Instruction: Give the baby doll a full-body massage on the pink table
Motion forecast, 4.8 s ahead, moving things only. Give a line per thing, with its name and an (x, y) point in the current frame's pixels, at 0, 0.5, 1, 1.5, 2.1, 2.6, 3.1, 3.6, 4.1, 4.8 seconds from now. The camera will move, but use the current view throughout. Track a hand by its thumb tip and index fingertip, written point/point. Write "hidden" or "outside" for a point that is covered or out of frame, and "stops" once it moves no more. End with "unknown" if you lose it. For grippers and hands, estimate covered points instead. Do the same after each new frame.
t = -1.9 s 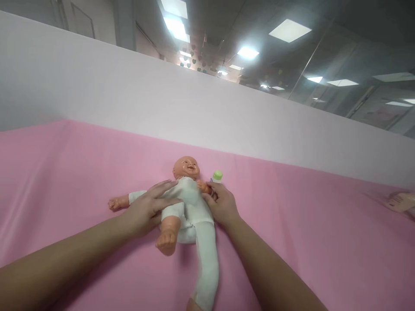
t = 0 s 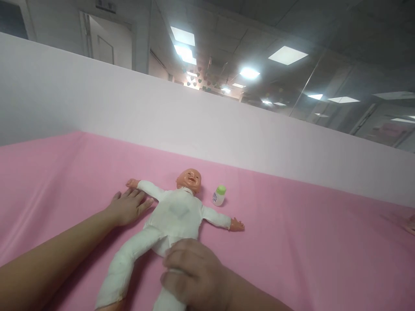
left hand: (151, 203)/(149, 195) (169, 213)/(170, 187) (169, 206)/(170, 188) (148, 186)/(153, 189) (167, 213)/(171, 192) (150, 187)/(148, 189) (170, 213)/(172, 190) (165, 201)/(163, 189) (146, 183)/(148, 185) (171, 210)/(172, 192)
right hand: (163, 299)/(160, 289) (199, 221)/(194, 208) (176, 259)/(175, 236) outside (186, 240)/(183, 221) outside (172, 276)/(170, 253) (169, 268)/(170, 245) outside (184, 234)/(183, 223)

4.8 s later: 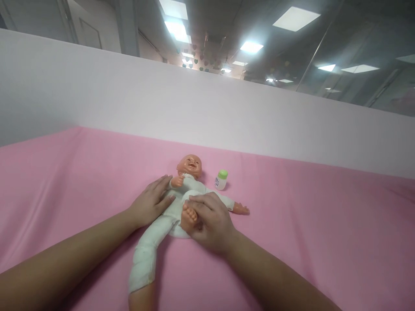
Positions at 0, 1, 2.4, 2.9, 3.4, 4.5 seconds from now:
left hand: (174, 196)/(174, 179) (173, 195)/(176, 180) (174, 198)/(182, 184) (157, 176)/(157, 176) (149, 171)/(147, 173) unknown
right hand: (187, 218)/(184, 207) (188, 227)/(185, 210) (189, 225)/(187, 214) (179, 259)/(179, 254) (156, 302)/(167, 301) outside/(170, 297)

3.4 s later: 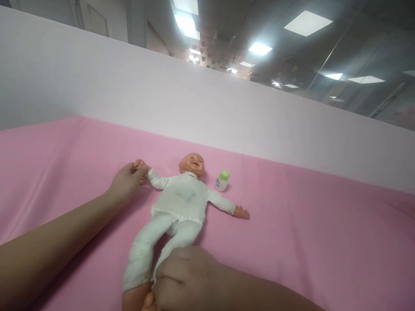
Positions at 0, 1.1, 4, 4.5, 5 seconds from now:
right hand: (150, 304)/(162, 304) outside/(166, 300) (212, 205)/(211, 198) (178, 231)/(192, 196) (185, 238)/(196, 190)

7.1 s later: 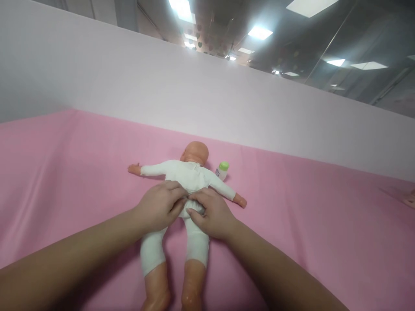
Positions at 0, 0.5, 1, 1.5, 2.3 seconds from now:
left hand: (182, 201)/(187, 202) (185, 198)/(191, 196) (188, 202)/(189, 203) (187, 196)/(189, 196) (188, 196)/(193, 188)
right hand: (191, 210)/(188, 201) (196, 202)/(193, 192) (194, 206)/(193, 203) (192, 199)/(191, 196) (192, 199)/(190, 185)

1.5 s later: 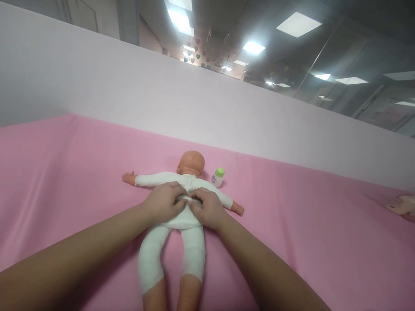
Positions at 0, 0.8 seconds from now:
left hand: (185, 200)/(187, 200) (186, 200)/(190, 192)
right hand: (189, 203)/(188, 200) (189, 203)/(187, 189)

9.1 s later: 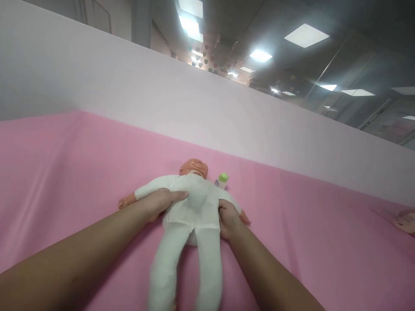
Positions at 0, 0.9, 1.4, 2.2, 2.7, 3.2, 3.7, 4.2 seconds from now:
baby doll in white outfit: (192, 208) (184, 208) (187, 207) (185, 214) (183, 215) (184, 215) (183, 216) (184, 212)
left hand: (190, 192)/(184, 198) (188, 217)/(174, 210) (188, 170)/(183, 169) (193, 168)/(190, 160) (189, 166)/(190, 159) (192, 165)/(191, 161) (192, 168)/(189, 161) (190, 166)/(189, 161)
right hand: (212, 205)/(211, 204) (193, 216)/(205, 220) (211, 172)/(212, 175) (196, 169)/(201, 163) (200, 169)/(202, 163) (201, 166)/(203, 165) (197, 169)/(203, 164) (201, 168)/(203, 165)

